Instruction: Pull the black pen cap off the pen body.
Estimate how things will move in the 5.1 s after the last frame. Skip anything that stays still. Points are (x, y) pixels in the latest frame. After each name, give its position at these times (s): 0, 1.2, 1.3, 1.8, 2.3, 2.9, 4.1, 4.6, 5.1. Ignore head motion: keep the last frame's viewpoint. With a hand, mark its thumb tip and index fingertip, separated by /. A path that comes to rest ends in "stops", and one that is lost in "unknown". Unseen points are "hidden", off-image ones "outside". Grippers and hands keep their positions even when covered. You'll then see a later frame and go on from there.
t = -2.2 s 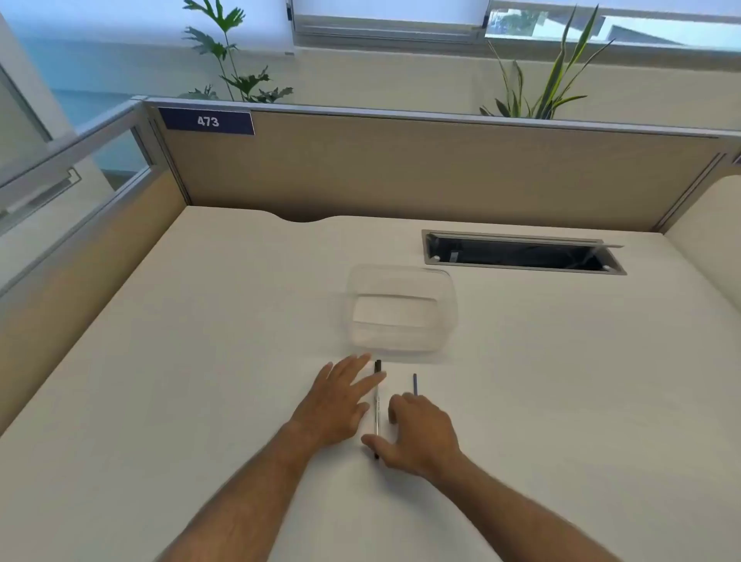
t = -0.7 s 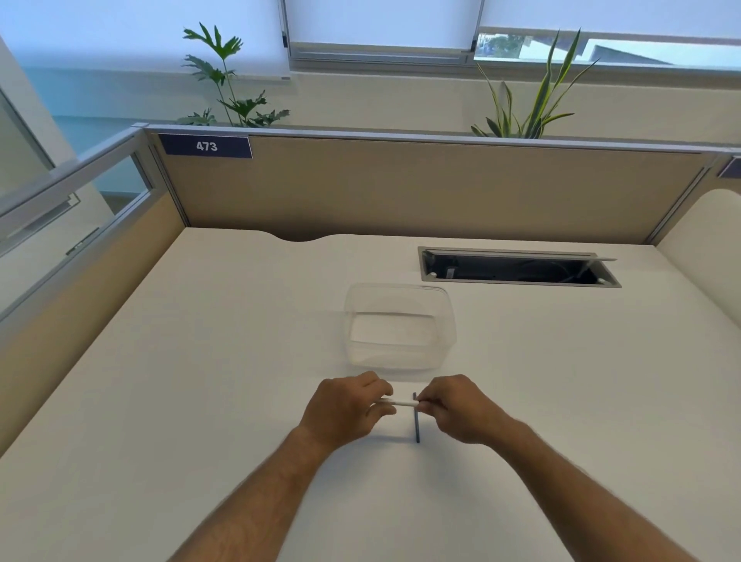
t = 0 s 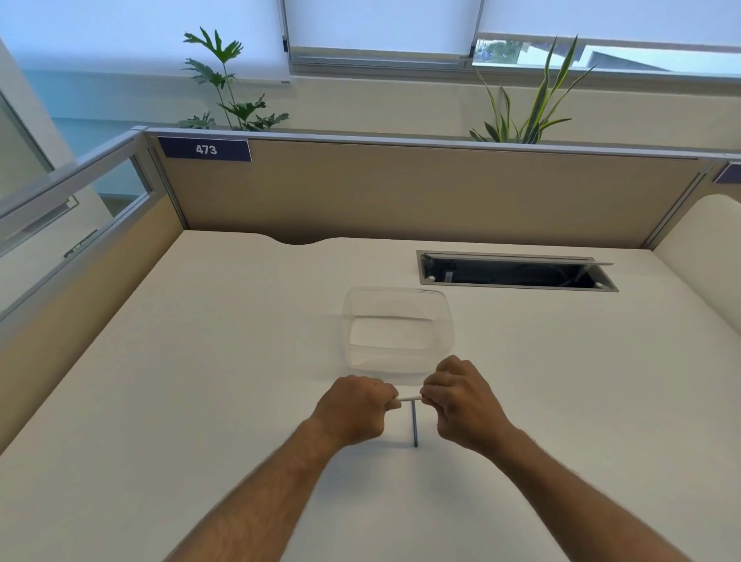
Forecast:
clear pen body with black end: (396, 400) (383, 398) (399, 401) (390, 408) (394, 401) (383, 404) (374, 395) stops
left hand: (391, 397)/(382, 403) (400, 395)/(393, 402) (401, 396)/(398, 412) (413, 414)/(399, 404) (409, 394)/(396, 399) (412, 400)/(403, 401) (407, 394)/(418, 393) (405, 397)/(419, 398) (404, 400)/(411, 402)
right hand: (433, 401)/(430, 407) (438, 402)/(434, 408) (440, 400)/(432, 404) (439, 412)/(432, 423) (430, 408)/(433, 394) (433, 406)/(440, 399) (422, 405)/(428, 387) (428, 400)/(430, 394) (431, 395)/(425, 402)

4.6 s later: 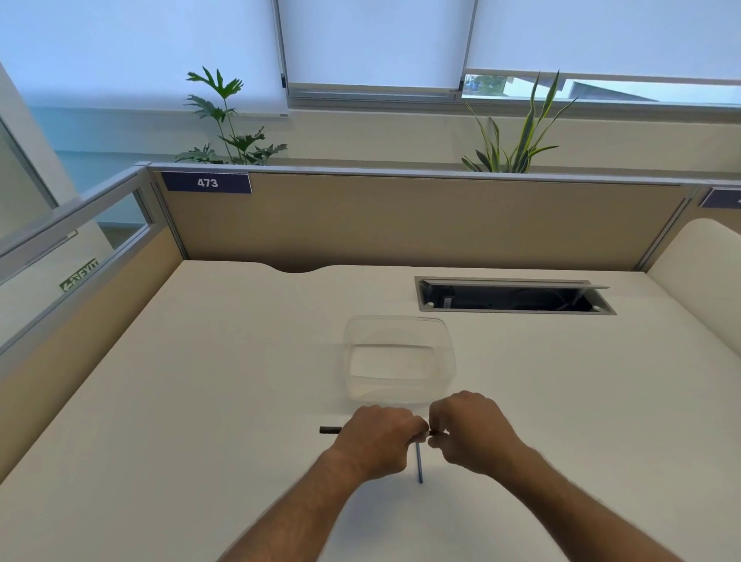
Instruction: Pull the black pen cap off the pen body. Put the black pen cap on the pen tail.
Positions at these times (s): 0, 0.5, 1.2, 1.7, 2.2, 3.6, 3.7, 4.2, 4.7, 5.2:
clear pen body with black end: (375, 430) (373, 430) (367, 432) (368, 431) (361, 427) (390, 413) (396, 412) (423, 407) (413, 411) (405, 419)
short black pen cap: (434, 432) (429, 429) (432, 436) (433, 434) (453, 421) hidden hidden hidden hidden hidden
left hand: (409, 431)/(422, 432) (407, 435)/(415, 436) (399, 431)/(426, 424) (406, 431)/(416, 431) (405, 419)/(406, 423) (377, 377)/(379, 376) (367, 370)/(370, 371) (384, 409)/(387, 422) (372, 440)/(349, 403) (371, 442)/(350, 403)
right hand: (432, 433)/(433, 427) (434, 428)/(429, 435) (424, 440)/(427, 421) (438, 435)/(439, 432) (452, 434)/(467, 436) (400, 452)/(411, 430) (402, 446)/(407, 430) (431, 404)/(437, 387) (410, 407)/(409, 374) (401, 416)/(397, 392)

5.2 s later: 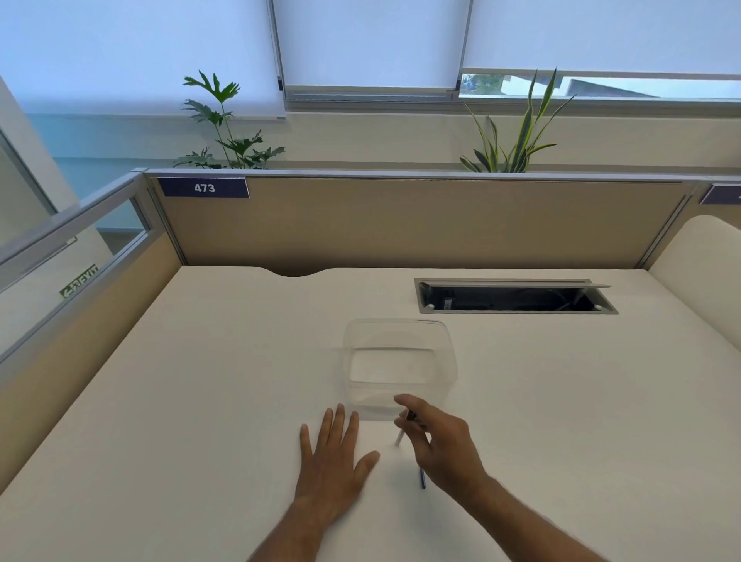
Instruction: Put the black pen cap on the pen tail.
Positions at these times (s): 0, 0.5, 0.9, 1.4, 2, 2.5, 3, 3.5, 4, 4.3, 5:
left hand: (372, 448)/(351, 408) (373, 450)/(352, 409) (372, 449)/(351, 408) (372, 449)/(351, 408) (372, 449)/(351, 409) (373, 450)/(351, 409) (372, 450)/(350, 409) (372, 449)/(351, 409) (372, 450)/(351, 409) (372, 449)/(351, 409) (398, 452)/(389, 419)
right hand: (402, 421)/(398, 397) (404, 411)/(402, 388) (406, 409)/(405, 384) (407, 420)/(404, 398) (406, 416)/(404, 393) (404, 420)/(402, 398) (406, 416)/(404, 394) (406, 418)/(402, 390) (411, 411)/(408, 387) stops

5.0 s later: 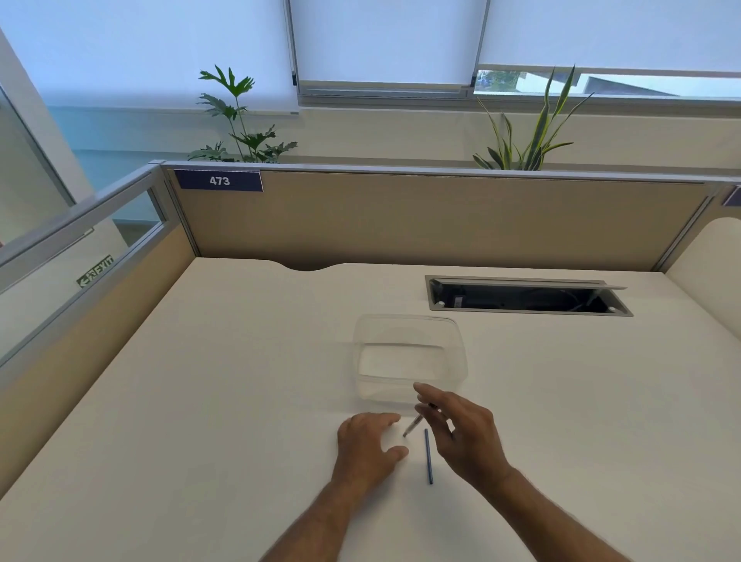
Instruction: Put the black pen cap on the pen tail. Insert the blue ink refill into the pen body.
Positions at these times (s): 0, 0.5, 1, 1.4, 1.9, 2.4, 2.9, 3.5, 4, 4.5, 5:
clear pen body with black end: (424, 415) (425, 414) (460, 382) (442, 410) (424, 417) (397, 404) (384, 393) (388, 397) stops
blue ink refill: (428, 457) (428, 457) (428, 457) (428, 457) (428, 457) (428, 457) (428, 457) (428, 457) (428, 456) (432, 458) (427, 438)
thin black ink refill: (410, 430) (405, 432) (397, 411) (413, 392) (436, 389) (439, 372) (422, 368) hidden hidden hidden hidden
left hand: (406, 446)/(398, 414) (405, 441)/(402, 435) (402, 430)/(403, 423) (429, 400)/(432, 396) (438, 405)/(447, 398) (402, 391)/(412, 365) (392, 385)/(393, 370) (396, 387)/(401, 380) (396, 391)/(398, 381) stops
right hand: (421, 409)/(419, 386) (427, 400)/(425, 377) (481, 378)/(492, 376) (455, 418)/(463, 421) (431, 397)/(435, 384) (429, 371)/(433, 356) (421, 368)/(414, 362) (414, 412)/(434, 415) (418, 466)/(442, 463) (433, 460)/(444, 457) (428, 439)/(437, 443)

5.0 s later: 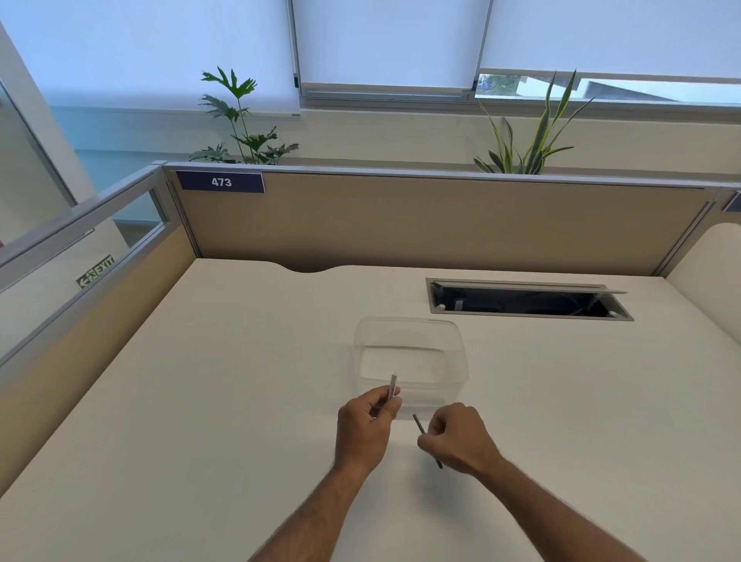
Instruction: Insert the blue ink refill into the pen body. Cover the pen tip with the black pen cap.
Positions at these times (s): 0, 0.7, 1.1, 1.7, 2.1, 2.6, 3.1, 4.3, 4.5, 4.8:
clear pen body with black end: (389, 402) (400, 415) (396, 410) (396, 408) (398, 408) (398, 409) (393, 412) (391, 424) stops
short black pen cap: (482, 462) (482, 462) (482, 462) (482, 462) (482, 462) (482, 462) (482, 462) (454, 402) (451, 407) (452, 412)
blue ink refill: (428, 442) (436, 379) (449, 358) (449, 363) (445, 367) hidden hidden hidden hidden hidden
left hand: (397, 398)/(400, 389) (411, 395)/(411, 385) (413, 402)/(420, 390) (409, 403)/(416, 385) (412, 403)/(418, 384) (412, 404)/(418, 387) (406, 410)/(411, 394) (412, 417)/(422, 404) stops
right hand: (428, 443)/(438, 447) (430, 384)/(432, 368) (443, 363)/(446, 353) (443, 368)/(447, 356) (437, 373)/(441, 361) (429, 396)/(429, 377) (471, 448)/(491, 453) (456, 414)/(455, 403) (454, 417)/(453, 406) (453, 420)/(450, 410)

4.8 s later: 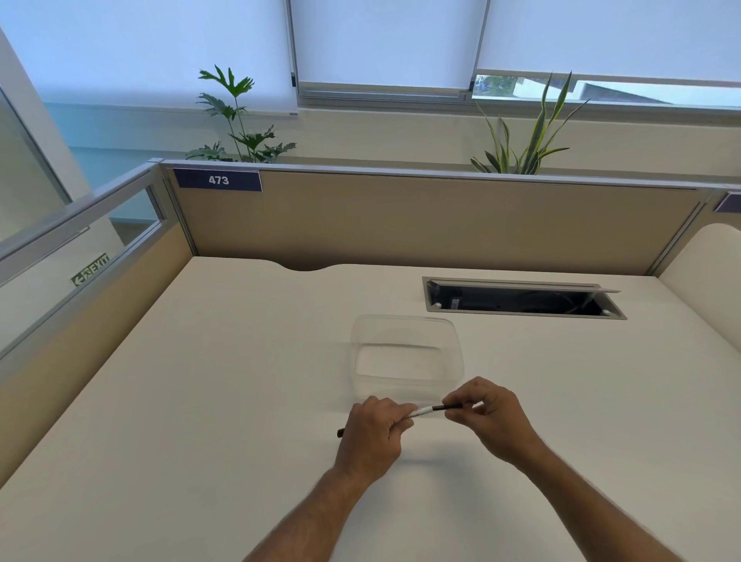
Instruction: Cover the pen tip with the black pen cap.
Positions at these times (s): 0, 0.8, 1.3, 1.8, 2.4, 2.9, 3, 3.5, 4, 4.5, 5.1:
left hand: (409, 417)/(419, 404) (419, 424)/(426, 411) (412, 420)/(421, 409) (415, 425)/(426, 418) (416, 420)/(425, 406) (419, 422)/(428, 411) (418, 423)/(427, 413) (416, 424)/(420, 432) (418, 420)/(424, 422) (422, 419)/(428, 407) (422, 420)/(429, 412)
right hand: (448, 416)/(445, 406) (437, 410)/(443, 427) (448, 420)/(445, 415) (445, 420)/(438, 421) (441, 409)/(442, 428) (445, 392)/(451, 443) (447, 398)/(441, 425) (446, 424)/(443, 417) (448, 418)/(442, 423) (445, 412)/(446, 430) (445, 402)/(439, 423)

